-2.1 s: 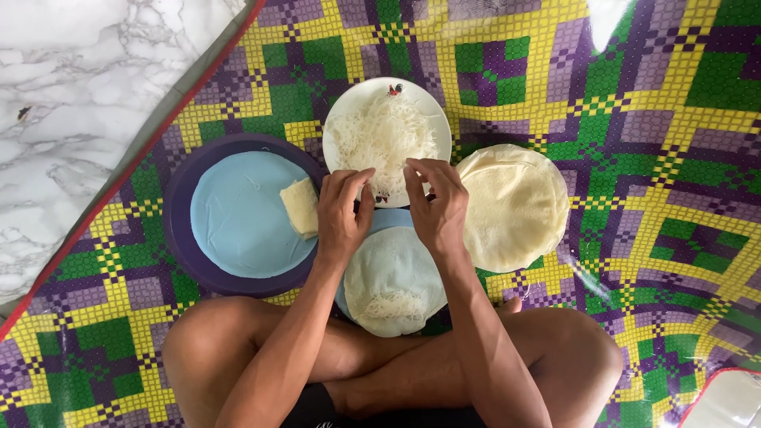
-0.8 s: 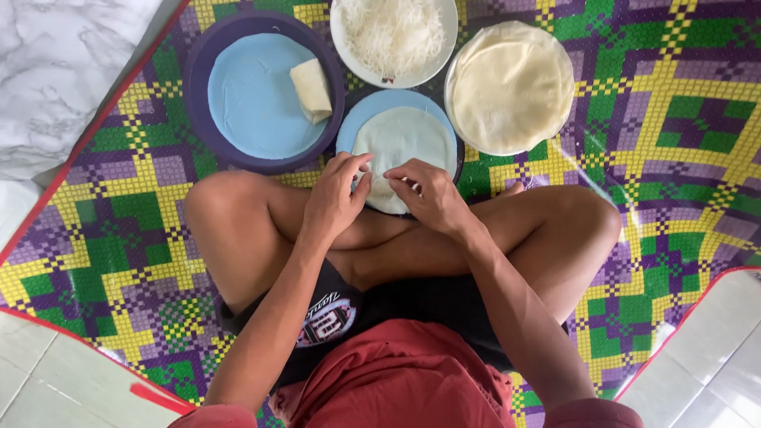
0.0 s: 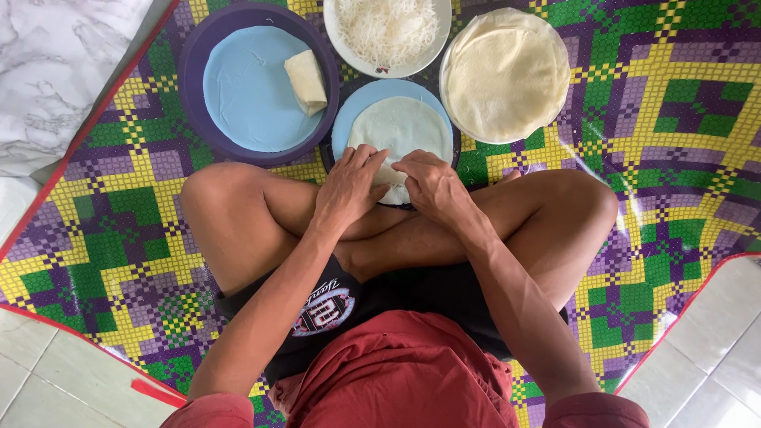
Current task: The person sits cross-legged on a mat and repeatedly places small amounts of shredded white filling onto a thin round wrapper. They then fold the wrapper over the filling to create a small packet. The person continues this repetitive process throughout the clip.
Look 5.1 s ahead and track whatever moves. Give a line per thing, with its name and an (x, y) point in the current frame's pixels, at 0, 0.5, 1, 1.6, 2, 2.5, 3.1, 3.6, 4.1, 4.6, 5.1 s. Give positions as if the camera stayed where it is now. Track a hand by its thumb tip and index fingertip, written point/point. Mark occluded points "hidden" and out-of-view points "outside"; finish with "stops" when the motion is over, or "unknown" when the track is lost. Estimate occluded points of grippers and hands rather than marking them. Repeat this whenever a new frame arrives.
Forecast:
pinch of shredded white filling: hidden hidden hidden hidden hidden hidden hidden hidden hidden (392, 10) (385, 25)
left hand: (384, 188)/(386, 155) (378, 185)/(381, 162) (377, 177)/(379, 157) (377, 186)/(382, 167) (379, 179)/(381, 175) (382, 186)/(386, 168) (390, 171)/(377, 173) (368, 93)/(372, 69) (359, 35)/(371, 19) (356, 30)/(365, 12) (390, 39)/(386, 14)
right hand: (409, 173)/(392, 168) (428, 173)/(420, 169) (409, 166)/(398, 163) (415, 179)/(403, 166) (416, 181)/(405, 167) (420, 164)/(410, 157) (405, 160)/(407, 165) (404, 110)/(398, 97) (400, 28)/(401, 21) (398, 7)/(394, 2) (395, 19)/(392, 14)

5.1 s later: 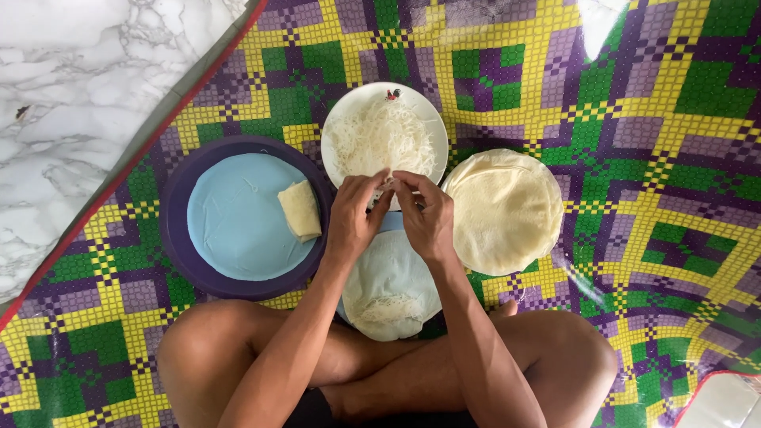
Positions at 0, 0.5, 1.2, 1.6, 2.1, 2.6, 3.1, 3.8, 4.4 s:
pinch of shredded white filling: (388, 182) (400, 180) (387, 185) (387, 178) (398, 176) (404, 171) (390, 179) (396, 307) hidden
left hand: (391, 192)/(388, 171) (378, 186)/(381, 175) (377, 184)/(385, 172) (370, 183)/(377, 164) (382, 186)/(385, 173) (368, 182)/(375, 172) (371, 186)/(379, 170) (388, 308)/(395, 298) (378, 334)/(378, 318)
right hand: (398, 181)/(394, 172) (428, 169)/(424, 162) (379, 191)/(382, 179) (401, 185)/(397, 178) (417, 176)/(414, 168) (440, 166)/(436, 159) (407, 184)/(400, 177) (406, 315)/(403, 305) (414, 319)/(409, 312)

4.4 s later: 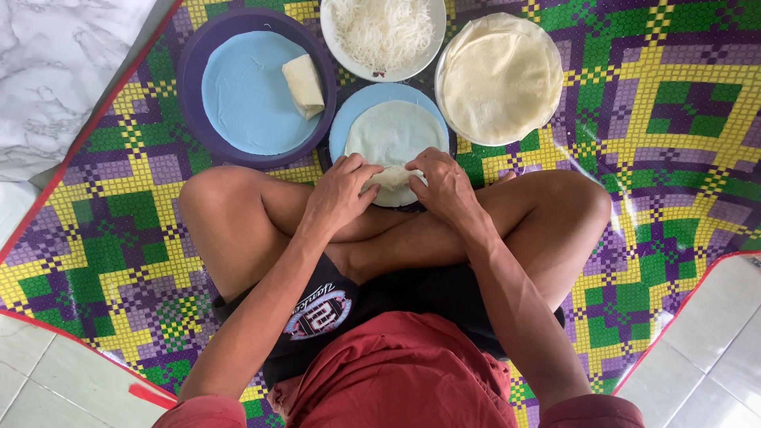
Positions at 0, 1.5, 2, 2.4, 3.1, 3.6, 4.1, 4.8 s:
small mound of shredded white filling: (392, 177) (393, 177) (398, 179) (397, 176) (391, 177) (391, 177) (390, 175) (364, 172)
left hand: (378, 188)/(378, 173) (384, 183)/(381, 177) (384, 178)/(379, 172) (381, 191)/(385, 171) (372, 156)/(374, 155) (369, 185)/(370, 171) (377, 178)/(368, 171) (357, 174)/(357, 167)
right hand: (412, 176)/(408, 170) (406, 177)/(403, 178) (427, 162)/(417, 152) (421, 179)/(411, 164) (417, 161)/(409, 159) (407, 194)/(401, 163) (403, 192)/(400, 159) (374, 176)/(379, 179)

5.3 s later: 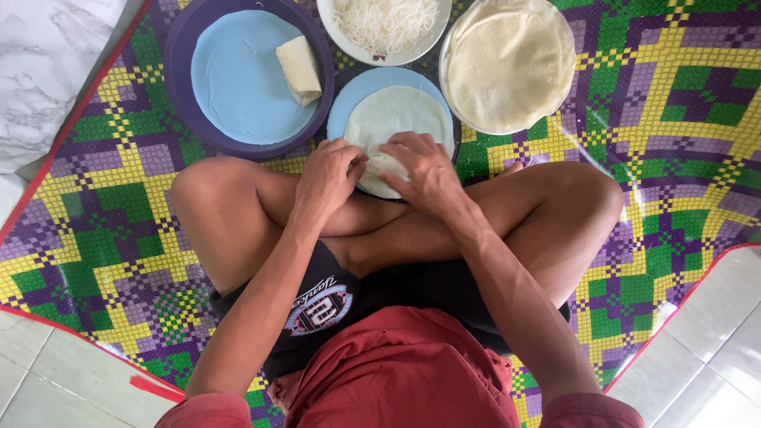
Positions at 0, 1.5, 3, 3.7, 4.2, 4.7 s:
small mound of shredded white filling: (380, 165) (390, 148) stops
pinch of shredded white filling: hidden (366, 27) (390, 18) (390, 19) (379, 17) (369, 0)
left hand: (364, 164)/(362, 163) (351, 40)/(362, 25) (379, 29)/(381, 18) (374, 13)/(378, 8) (372, 1)/outside outside
right hand: (386, 171)/(381, 154) (362, 25)/(368, 18) (408, 1)/outside (413, 17)/(406, 7) (386, 36)/(382, 17) (412, 19)/outside

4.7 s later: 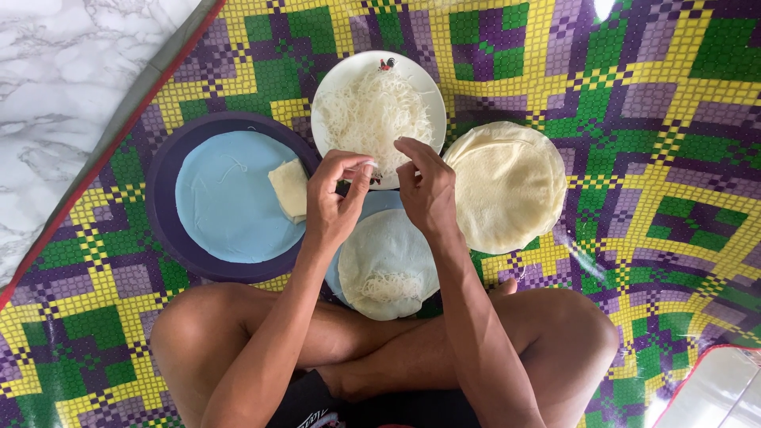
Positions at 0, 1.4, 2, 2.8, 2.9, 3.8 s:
small mound of shredded white filling: (390, 287) (395, 302) (395, 315) (394, 293) stops
left hand: (367, 163)/(374, 157) (376, 306)/(380, 292) (371, 316)/(386, 295) (380, 311)/(377, 292) (379, 300)/(377, 287) (357, 167)/(367, 155)
right hand: (411, 162)/(397, 142) (423, 293)/(412, 288) (424, 288)/(413, 286) (417, 299)/(410, 282) (425, 281)/(414, 276) (388, 146)/(394, 141)

